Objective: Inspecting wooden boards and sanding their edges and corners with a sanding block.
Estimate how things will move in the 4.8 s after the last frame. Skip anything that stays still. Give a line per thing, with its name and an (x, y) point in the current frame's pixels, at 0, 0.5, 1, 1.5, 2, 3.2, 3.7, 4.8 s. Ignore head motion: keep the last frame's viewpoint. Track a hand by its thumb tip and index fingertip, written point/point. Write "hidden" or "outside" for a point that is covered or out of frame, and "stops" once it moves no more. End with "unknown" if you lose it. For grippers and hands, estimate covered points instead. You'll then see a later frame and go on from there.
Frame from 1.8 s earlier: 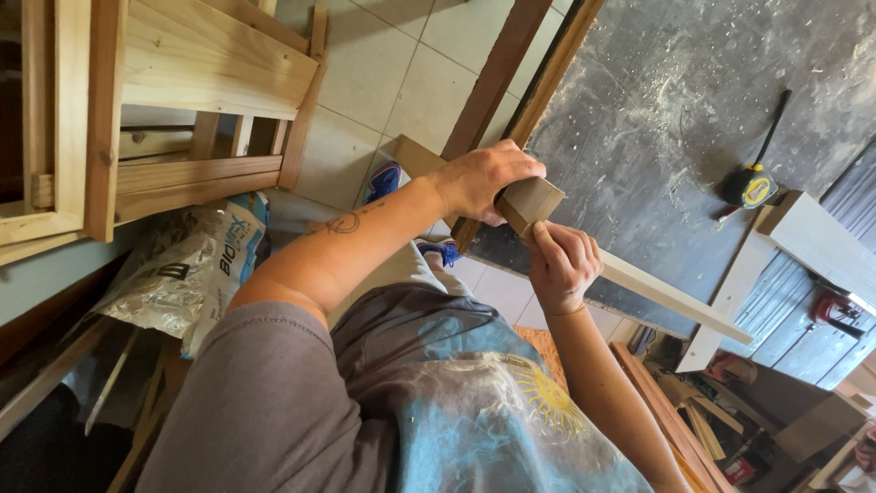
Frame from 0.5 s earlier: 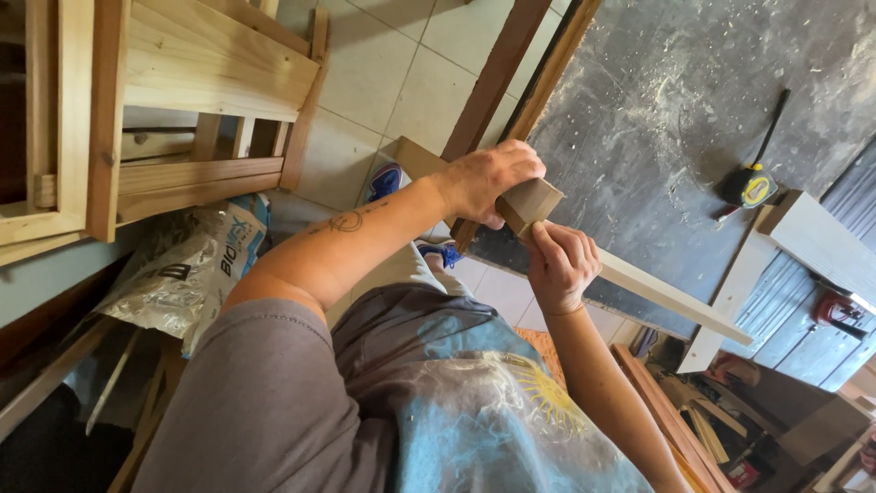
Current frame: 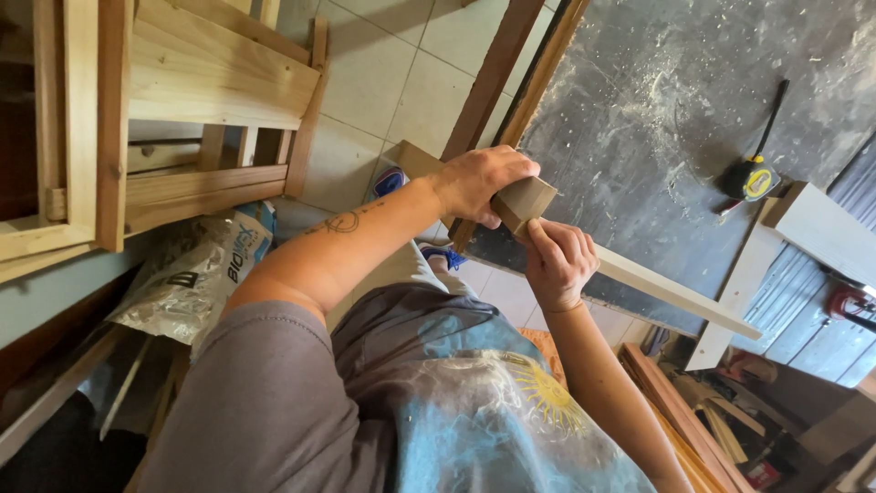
long pale wooden board: (643, 281) (658, 279) (651, 283) (711, 289) outside outside outside outside
small wooden block: (523, 199) (519, 195) (515, 189) (566, 175) outside outside outside hidden
left hand: (493, 217)/(532, 176) (504, 228)/(531, 174) (503, 225)/(540, 171) (551, 244)/(563, 154) (737, 288)/(783, 150) outside outside unknown
right hand: (524, 231)/(530, 222) (665, 280)/(694, 276) (746, 325)/(735, 315) (799, 319)/(794, 309) outside outside outside outside

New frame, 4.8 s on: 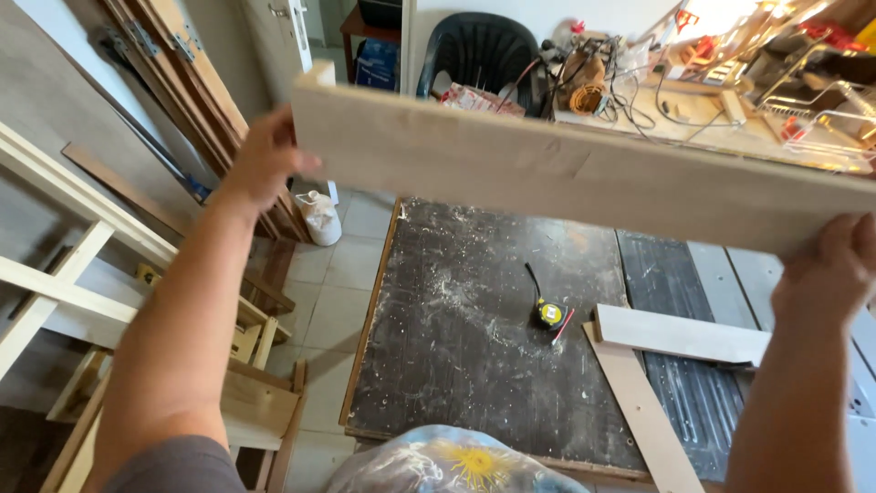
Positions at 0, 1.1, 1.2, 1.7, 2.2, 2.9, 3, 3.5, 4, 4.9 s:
long pale wooden board: (575, 171) (591, 98) (589, 98) (594, 98) (590, 99) (584, 100) stops
small wooden block: (318, 74) outside outside outside outside outside outside outside outside outside
left hand: (318, 157)/(333, 115) (296, 78)/(311, 25) (298, 77)/(313, 25) (294, 80)/(310, 25) (292, 86)/(311, 36) (290, 89)/(308, 39) (289, 89)/(308, 42) (291, 89)/(313, 42) (293, 91)/(313, 42) (297, 93)/(316, 47)
right hand: (844, 211)/(854, 192) outside outside outside outside outside outside outside outside outside

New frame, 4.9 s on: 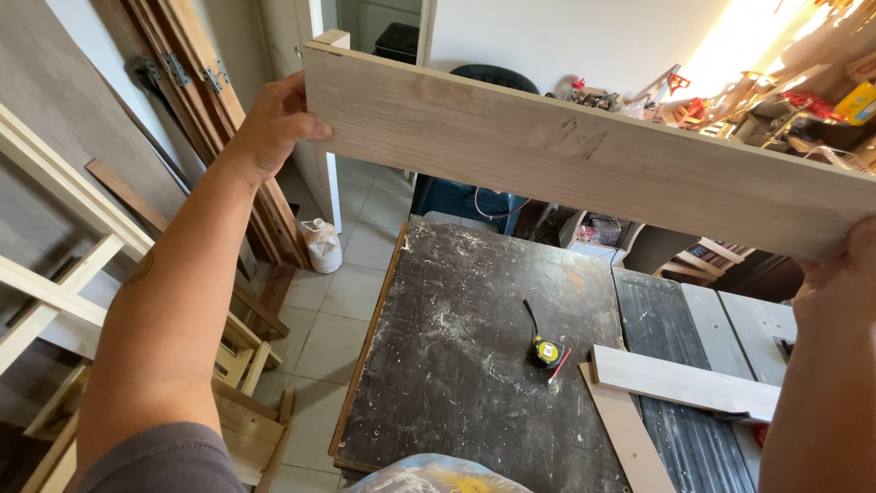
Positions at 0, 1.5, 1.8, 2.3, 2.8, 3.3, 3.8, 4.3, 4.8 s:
small wooden block: (331, 38) (328, 43) (326, 44) (325, 48) (318, 49) (316, 50) (318, 49) (315, 49) (315, 58)
left hand: (326, 126)/(346, 89) (323, 130)/(344, 92) (323, 132)/(343, 94) (322, 135)/(341, 96) (315, 138)/(336, 98) (313, 138)/(334, 98) (315, 138)/(334, 99) (311, 138)/(333, 98) (311, 147)/(329, 104)
right hand: (853, 218)/(862, 174) (850, 216)/(865, 182) (847, 215)/(849, 176) (844, 214)/(846, 174) (847, 215)/(854, 181) (858, 213)/(868, 192) (863, 216)/(863, 199) (865, 217)/(869, 196) (844, 230)/(852, 189)

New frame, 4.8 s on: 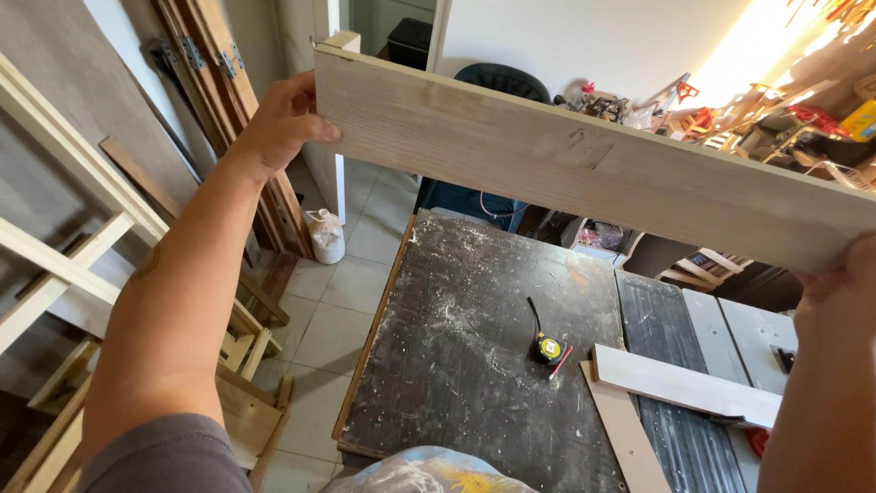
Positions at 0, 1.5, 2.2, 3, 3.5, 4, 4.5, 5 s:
long pale wooden board: (586, 160) (581, 173) (569, 238) (502, 427) (518, 444) (520, 427) (479, 398) (444, 389)
small wooden block: (344, 41) (348, 58) (363, 134) (371, 366) (381, 380) (382, 385) stops
left hand: (335, 129)/(353, 88) (338, 142)/(358, 108) (356, 204)/(369, 162) (361, 400)/(378, 356) (379, 410)/(390, 366) stops
right hand: (853, 237)/(862, 198) (842, 237)/(851, 209) (814, 288)/(798, 272) (651, 467)/(645, 470) (674, 483)/(662, 489) (542, 432)/(549, 417) (383, 388)/(382, 375) (383, 398)/(382, 387)

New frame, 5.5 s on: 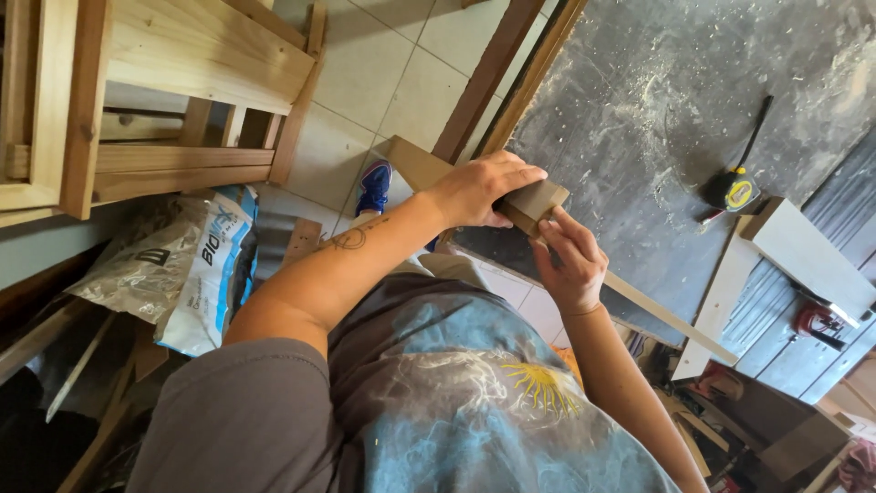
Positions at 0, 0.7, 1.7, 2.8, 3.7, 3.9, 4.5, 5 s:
long pale wooden board: (635, 296) (629, 298) (632, 298) (629, 300) (651, 305) (650, 305) (656, 306) (594, 238)
small wooden block: (534, 200) (535, 202) (538, 202) (538, 202) (523, 201) (526, 200) (524, 203) (466, 69)
left hand: (503, 223)/(543, 175) (501, 224)/(542, 179) (501, 223)/(542, 177) (501, 224)/(541, 179) (494, 225)/(535, 179) (503, 226)/(547, 185) (503, 236)/(543, 186) (433, 136)/(472, 69)
right hand: (536, 236)/(541, 225) (533, 240)/(540, 228) (535, 238)/(544, 230) (533, 239)/(542, 229) (568, 277)/(596, 246) (593, 287)/(615, 266) (596, 285)/(613, 280) (546, 208)/(566, 179)

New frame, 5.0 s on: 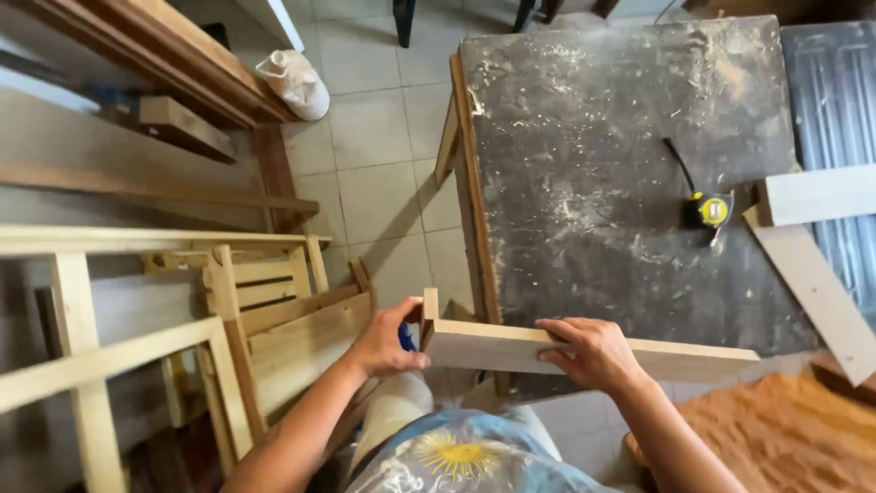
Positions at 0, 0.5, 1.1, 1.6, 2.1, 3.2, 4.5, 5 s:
long pale wooden board: (589, 353) (569, 321) (584, 252) (576, 164) (602, 161) (715, 174) (605, 221) (767, 226)
small wooden block: (428, 310) (439, 246) (491, 143) (516, 57) (553, 31) outside (569, 1) (558, 56)
left hand: (433, 364)/(434, 303) (440, 302)/(442, 243) (474, 172)/(490, 140) (508, 73)/(514, 67) (540, 35)/(538, 53) outside/(569, 1) (560, 12)/(566, 31) (547, 66)/(553, 74)
right hand: (543, 348)/(541, 321) (542, 308)/(541, 275) (561, 232)/(572, 210) (529, 150)/(590, 120) (548, 152)/(606, 130) (826, 251)/outside (630, 310)/(655, 279) (753, 244)/(792, 206)

